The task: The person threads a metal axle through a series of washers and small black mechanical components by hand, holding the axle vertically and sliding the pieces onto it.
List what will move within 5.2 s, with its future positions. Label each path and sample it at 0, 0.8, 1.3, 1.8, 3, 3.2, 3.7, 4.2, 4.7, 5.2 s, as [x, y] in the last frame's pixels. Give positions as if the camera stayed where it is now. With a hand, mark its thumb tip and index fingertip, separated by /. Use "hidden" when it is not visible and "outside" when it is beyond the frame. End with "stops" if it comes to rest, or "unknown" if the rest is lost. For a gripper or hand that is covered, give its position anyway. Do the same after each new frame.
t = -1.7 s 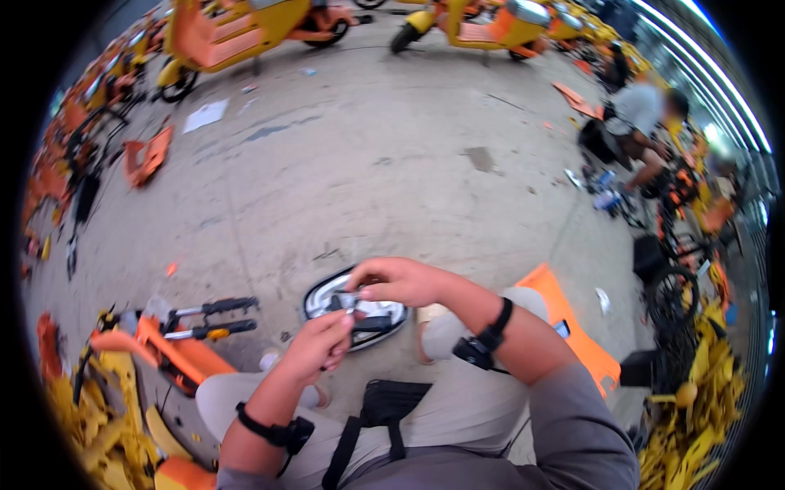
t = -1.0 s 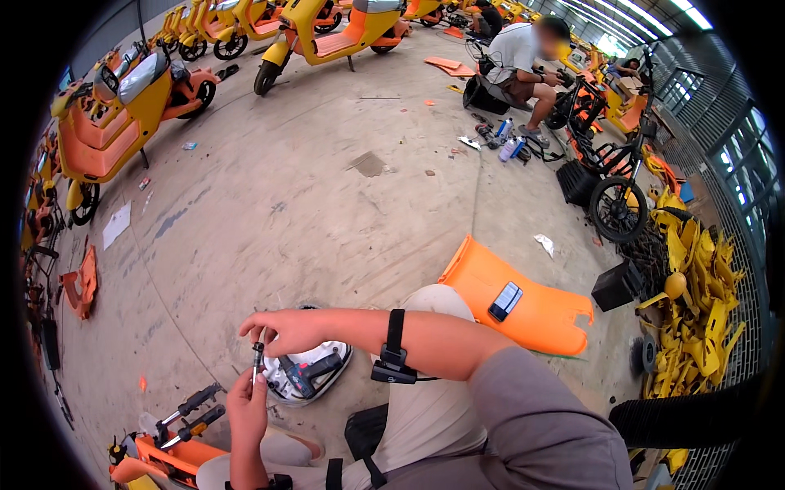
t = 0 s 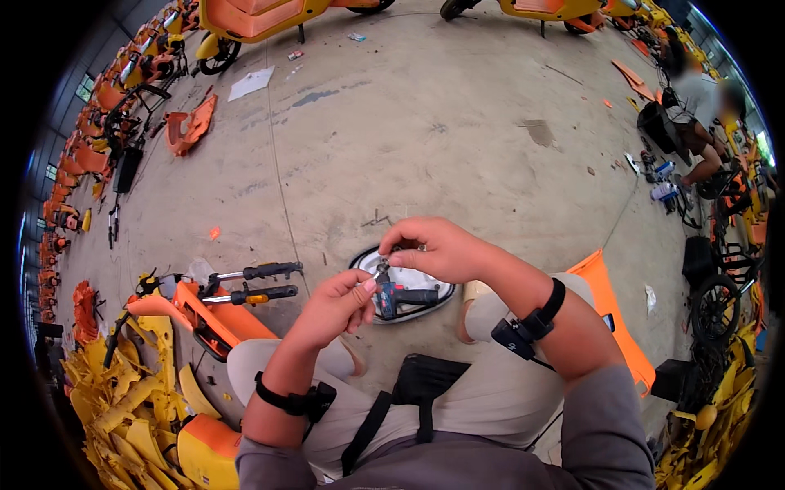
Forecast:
silver metal axle bolt: [375, 277] [353, 307] [364, 278] [356, 285] [366, 269] [359, 264] [401, 185] [418, 165] [418, 166] [422, 188]
left hand: [371, 279]/[377, 292] [362, 281]/[381, 277] [364, 289]/[365, 264] [354, 288]/[365, 276] [358, 255]/[361, 257] [350, 248]/[355, 252] [271, 205]/[279, 205] [310, 193]/[314, 194] [315, 257]/[315, 259] [315, 257]/[315, 257]
right hand: [393, 260]/[385, 252] [400, 281]/[384, 264] [389, 257]/[389, 259] [389, 276]/[377, 265] [376, 314]/[399, 299] [377, 297]/[406, 302] [404, 215]/[414, 240] [420, 188]/[425, 215] [423, 188]/[424, 220] [422, 201]/[423, 233]

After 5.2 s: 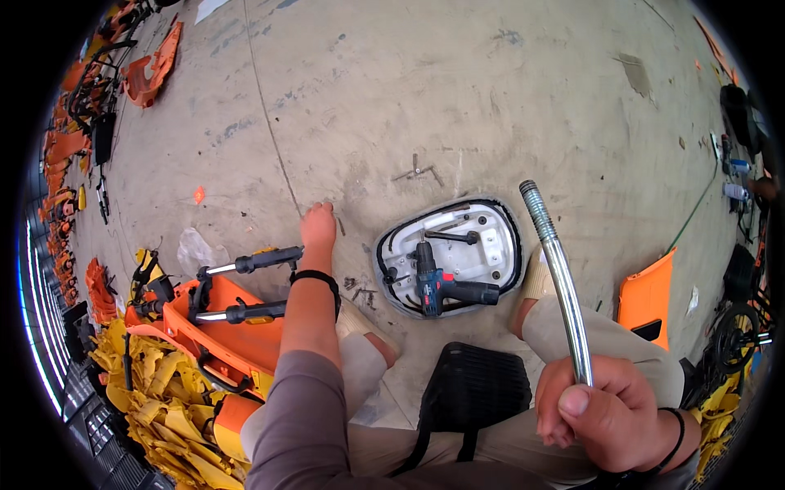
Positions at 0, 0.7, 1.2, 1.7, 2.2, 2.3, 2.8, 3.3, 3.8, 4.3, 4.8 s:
silver metal axle bolt: [564, 288] [573, 274] [572, 278] [603, 290] [696, 280] [695, 275] [693, 284] [652, 258] [626, 423] [525, 420] [554, 390]
thin wire: hidden hidden hidden hidden hidden hidden outside [443, 483] [420, 419] [449, 452] [466, 429]
small black nut: hidden hidden hidden hidden hidden hidden hidden hidden hidden [485, 448] [483, 422]
left hand: [328, 215]/[328, 214] [328, 214]/[330, 214] [335, 214]/[335, 212] [373, 220]/[384, 203] outside unknown
right hand: [573, 388]/[546, 427] [576, 363]/[542, 410] [580, 368]/[543, 410] [585, 356]/[549, 387] [667, 299]/[632, 323] [669, 294]/[632, 315] [670, 300]/[633, 319] [628, 287]/[596, 301] [567, 453]/[515, 451] [507, 428]/[433, 431] [526, 392]/[461, 406]

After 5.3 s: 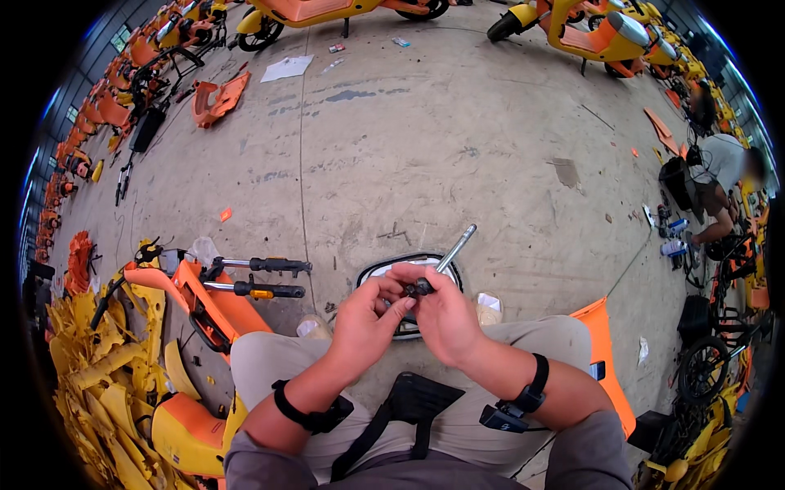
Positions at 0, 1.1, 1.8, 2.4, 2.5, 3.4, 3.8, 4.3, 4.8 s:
silver metal axle bolt: [449, 256] [450, 255] [471, 197] [497, 216] [468, 240] [456, 250] [490, 244] [442, 292] [421, 293]
thin wire: [412, 295] hidden hidden hidden hidden hidden hidden [413, 312] [410, 304]
left hand: [408, 305]/[401, 290] [311, 274]/[327, 272] [140, 364]/[152, 347] [242, 288]/[265, 288] [284, 273]/[307, 277] [422, 349]/[425, 357] [424, 338]/[429, 338] [401, 319]/[407, 306] [397, 314]/[401, 304]
right hand: [432, 268]/[398, 270] [424, 270]/[407, 283] [442, 207]/[460, 190] [477, 221]/[452, 226] [449, 247]/[426, 258] [424, 270]/[402, 256] [439, 266]/[425, 257] [432, 313]/[427, 310] [422, 308]/[419, 296]

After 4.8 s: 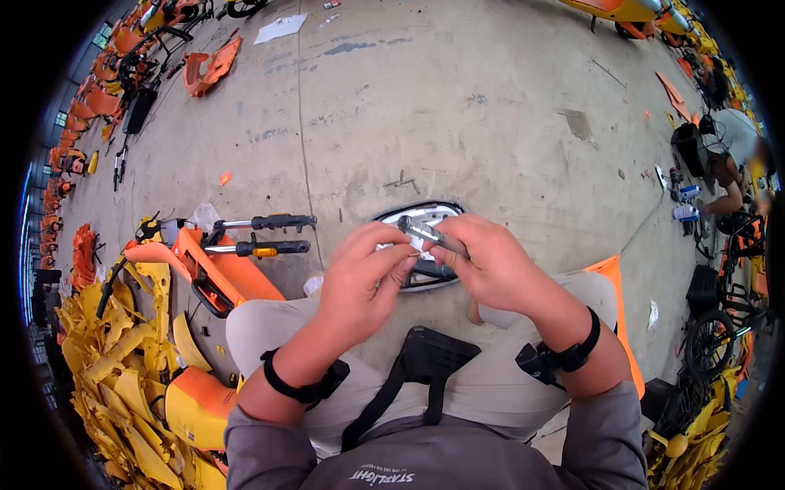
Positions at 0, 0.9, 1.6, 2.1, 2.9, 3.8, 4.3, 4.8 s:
silver metal axle bolt: [435, 238] [488, 193] [545, 160] [447, 207] [408, 200] hidden hidden hidden
thin wire: [423, 250] [418, 225] [422, 218] [410, 230] hidden hidden [677, 195] [677, 212]
small black nut: hidden hidden hidden hidden hidden hidden [595, 225] [615, 235]
left hand: [409, 262]/[413, 250] [382, 241]/[377, 231] [343, 214]/[343, 205] [399, 242]/[398, 223] [373, 197]/[374, 194] [658, 114]/[649, 100] [706, 143]/[698, 130] [702, 165]/[695, 155]
right hand: [437, 254]/[433, 241] [467, 218]/[458, 216] [509, 172]/[502, 170] [424, 233]/[416, 218] [417, 212]/[420, 199] [385, 272]/[382, 271] [382, 265]/[374, 260] [389, 263]/[383, 260]

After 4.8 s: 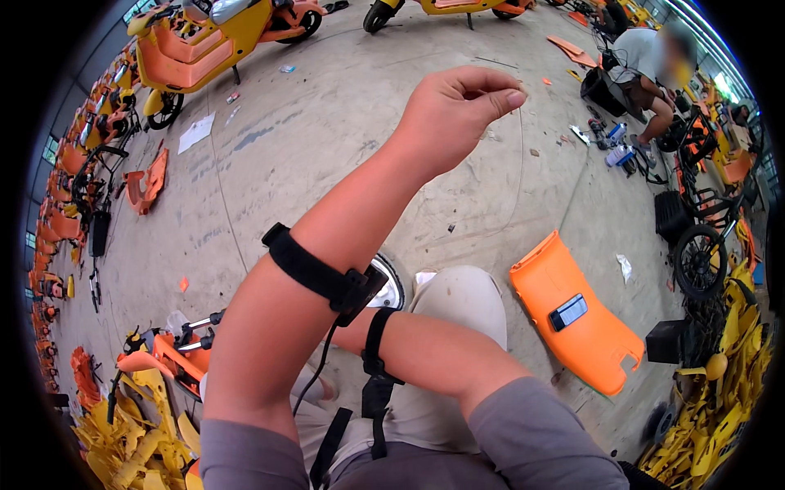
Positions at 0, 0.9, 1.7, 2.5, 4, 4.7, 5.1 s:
silver metal axle bolt: hidden hidden hidden hidden [323, 196] [294, 193] [290, 220]
thin wire: [521, 165] [494, 135] [458, 137] [441, 139] [286, 279] [179, 308] [104, 329]
small black nut: [451, 228] [413, 231] hidden [383, 208] hidden [174, 296] [214, 336]
left hand: [522, 98]/[518, 93] [476, 74]/[474, 64] [436, 85]/[432, 79] [384, 92]/[381, 90] [255, 278]/[255, 272] unknown
right hand: [317, 323]/[313, 322] [316, 322]/[313, 321] [313, 316]/[312, 315] [315, 324]/[313, 324] [305, 230]/[297, 233] [276, 220]/[271, 222] [283, 245]/[278, 245]

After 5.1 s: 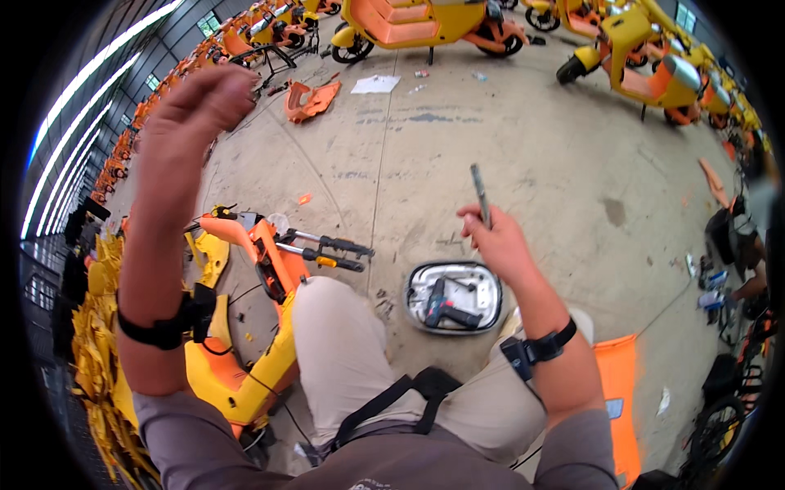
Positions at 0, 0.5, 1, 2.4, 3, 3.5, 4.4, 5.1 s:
silver metal axle bolt: [483, 203] [486, 221] [492, 218] [404, 311] [404, 303] stops
thin wire: [316, 171] [429, 222] [449, 236] [618, 222] [633, 220] [633, 214] [645, 219] [593, 194]
small black nut: [385, 247] [383, 293] hidden [575, 274] [576, 236] [574, 245] [593, 254] [581, 262]
left hand: [233, 88]/[247, 74] [389, 200]/[389, 196] [423, 221]/[426, 217] [580, 174]/[576, 171] [611, 157]/[607, 154] [601, 143]/[598, 139] [618, 158]/[612, 154] [606, 161]/[603, 160]
right hand: [468, 218]/[461, 216] [477, 236]/[470, 234] [482, 232]/[478, 229] [436, 316]/[428, 309] [435, 311]/[428, 303] [435, 308]/[429, 302] stops

